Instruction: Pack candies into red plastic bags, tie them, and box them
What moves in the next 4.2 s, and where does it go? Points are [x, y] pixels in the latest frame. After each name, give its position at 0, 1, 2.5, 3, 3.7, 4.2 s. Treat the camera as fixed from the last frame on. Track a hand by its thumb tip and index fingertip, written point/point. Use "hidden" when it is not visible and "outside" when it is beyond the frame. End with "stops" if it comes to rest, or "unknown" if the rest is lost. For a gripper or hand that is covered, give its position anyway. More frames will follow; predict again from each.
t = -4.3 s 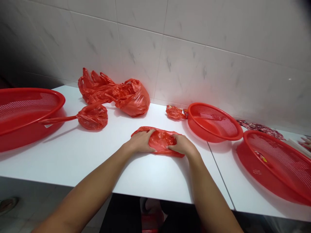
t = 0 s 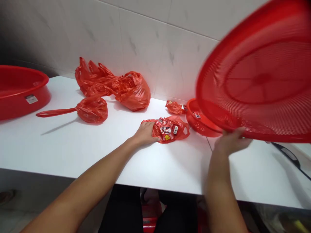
red plastic bag: [168, 130] [161, 125] [182, 124] [173, 134] [184, 144] [179, 135]
large red colander: [260, 81] hidden outside stops
left hand: [160, 139]/[160, 122] [146, 121]/[138, 113] [158, 78]/[149, 68] [161, 71]/[157, 72] [187, 111]/[180, 107] [182, 130]/[181, 110]

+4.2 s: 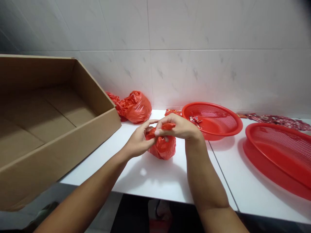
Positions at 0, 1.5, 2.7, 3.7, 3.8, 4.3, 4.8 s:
red plastic bag: [163, 145] [164, 148] [67, 130] stops
red plastic bag: [173, 113] [173, 113] [173, 113] [173, 113] [173, 113] [169, 135] [164, 130]
left hand: [161, 140]/[160, 123] [162, 145]/[157, 134] [94, 142]/[85, 141] [174, 128]/[173, 124] [174, 128]/[173, 124] [165, 138]/[164, 136] [149, 122]/[150, 123]
right hand: [154, 134]/[158, 137] [158, 127]/[159, 137] [179, 124]/[177, 123] [174, 134]/[173, 138] [175, 133]/[175, 137] [174, 134]/[176, 127] [179, 135]/[183, 134]

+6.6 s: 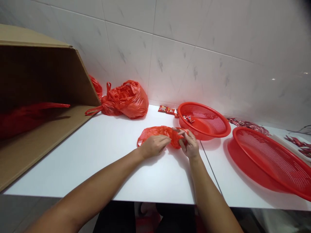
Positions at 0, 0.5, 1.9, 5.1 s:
red plastic bag: [160, 135] [164, 124] [162, 138] [168, 155]
small red colander: [204, 120] [204, 120] [204, 120] [179, 95]
left hand: [166, 144]/[170, 144] [154, 131]/[152, 121] [154, 150]/[153, 131] [164, 168]/[172, 146]
right hand: [185, 132]/[180, 136] [187, 134]/[180, 135] [180, 129]/[183, 128] [184, 134]/[181, 128]

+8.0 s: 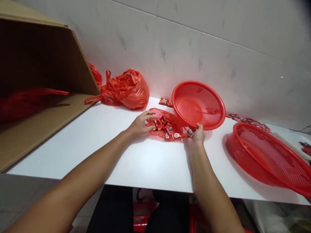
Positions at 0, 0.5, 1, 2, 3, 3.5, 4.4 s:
red plastic bag: [166, 126] [165, 126] [169, 114] [168, 130] [169, 122] [155, 133] [0, 108]
left hand: [154, 127]/[158, 119] [143, 116]/[141, 112] [144, 81]/[147, 67] [170, 106]/[171, 106] [152, 102]/[151, 108] [171, 112]/[173, 96] [49, 121]/[27, 101]
right hand: [198, 121]/[198, 128] [181, 136]/[191, 140] [225, 93]/[224, 99] [178, 86]/[168, 103] [183, 106]/[181, 118] [160, 113]/[163, 124] [182, 114]/[182, 100]

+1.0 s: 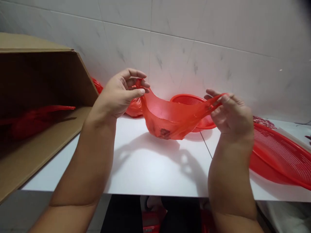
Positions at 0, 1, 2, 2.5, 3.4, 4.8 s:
red plastic bag: [170, 120] [171, 135] [171, 127] [159, 139] [21, 128] [21, 128]
small knotted red bag: [112, 106] [112, 106] [112, 106] [112, 106] [112, 106] [115, 120]
left hand: [145, 93]/[146, 80] [171, 113]/[172, 113] [153, 110]/[153, 115] [173, 118]/[173, 103] [62, 136]/[42, 119] [111, 130]/[110, 127]
right hand: [221, 97]/[221, 102] [176, 94]/[169, 109] [184, 110]/[183, 122] [162, 120]/[166, 130] [183, 119]/[182, 105] [161, 134]/[159, 132]

